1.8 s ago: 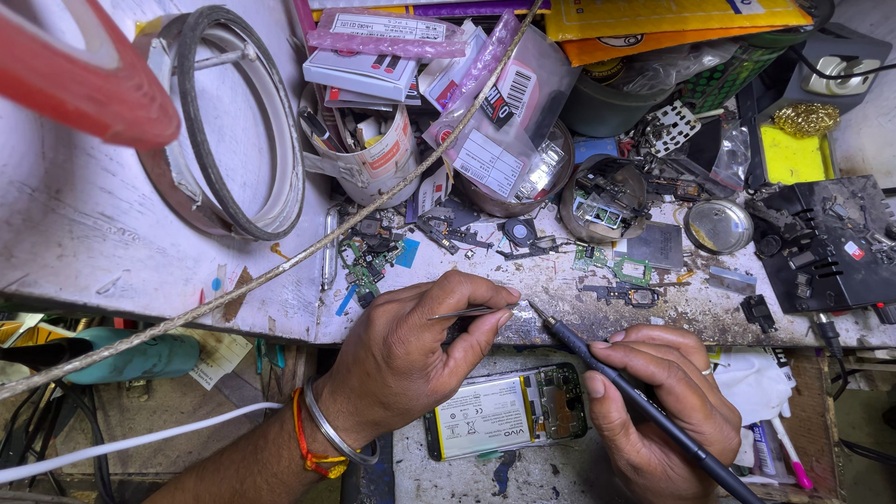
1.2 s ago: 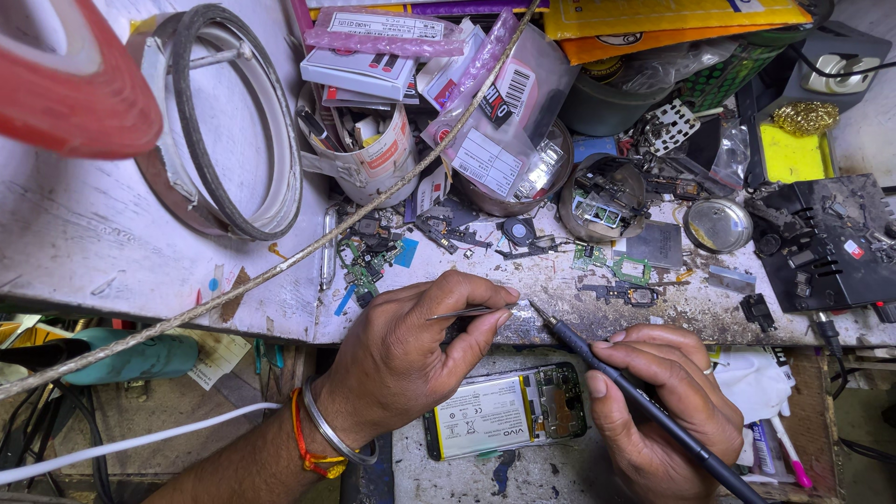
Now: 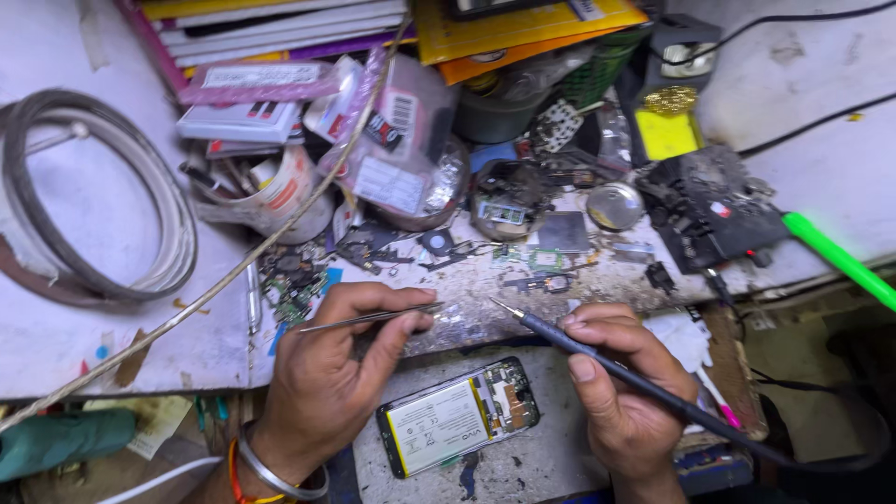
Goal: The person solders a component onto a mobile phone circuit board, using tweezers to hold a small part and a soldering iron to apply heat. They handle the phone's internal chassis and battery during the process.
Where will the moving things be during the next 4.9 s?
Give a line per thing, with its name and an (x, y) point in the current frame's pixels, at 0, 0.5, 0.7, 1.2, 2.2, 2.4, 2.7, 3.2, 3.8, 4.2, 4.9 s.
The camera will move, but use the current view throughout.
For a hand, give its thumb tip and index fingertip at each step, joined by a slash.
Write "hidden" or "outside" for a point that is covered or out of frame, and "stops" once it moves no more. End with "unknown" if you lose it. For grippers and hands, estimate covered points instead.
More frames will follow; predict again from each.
metal tweezers: (371, 318) (352, 308) (354, 323) (341, 342) (563, 238) (611, 153) (622, 151) (603, 159) (627, 155) (620, 156) (615, 156)
black soldering iron: (641, 384) (781, 369) (768, 370) (759, 374) (753, 376) (751, 372) (750, 374) stops
left hand: (413, 322)/(407, 301) (402, 316)/(392, 292) (406, 321)/(399, 302) (392, 325)/(382, 309) (570, 250)/(577, 218) (627, 173)/(625, 147) (613, 159)/(617, 136) (604, 172)/(605, 151) (633, 169)/(632, 151) (625, 171)/(622, 152) (622, 171)/(617, 155)
right hand: (575, 357)/(579, 331) (731, 353)/(710, 334) (712, 349)/(693, 334) (693, 347)/(677, 334) (681, 347)/(667, 332) stops

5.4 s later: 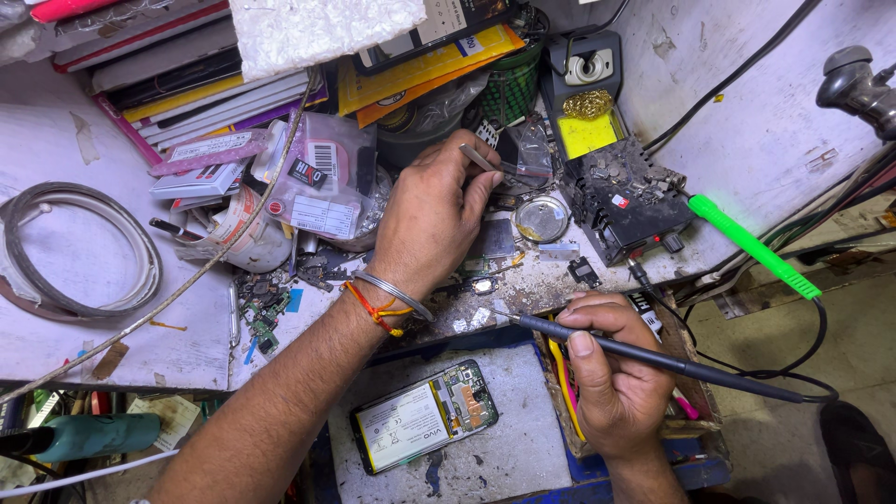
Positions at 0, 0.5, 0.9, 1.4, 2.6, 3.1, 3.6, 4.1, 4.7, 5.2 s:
metal tweezers: (489, 165) (478, 154) (489, 144) (487, 137) (320, 234) (307, 304) (315, 313) stops
black soldering iron: (650, 358) (651, 359) (649, 358) (648, 356) (656, 352) (600, 363) (497, 380) (468, 389) (461, 387) (459, 388)
left hand: (499, 175)/(486, 167) (490, 163)/(472, 145) (504, 160)/(488, 137) (506, 151)/(487, 126) (361, 245)/(341, 228) (326, 320)/(320, 301) (332, 323)/(321, 305) (335, 328)/(325, 310) stops
right hand: (578, 337)/(570, 323) (577, 337)/(570, 323) (576, 336)/(570, 324) (576, 336)/(570, 323) (573, 327)/(569, 318) (549, 349)/(545, 338) (452, 352)/(459, 342) (427, 358)/(438, 342) (422, 359)/(432, 342) (419, 360)/(429, 343)

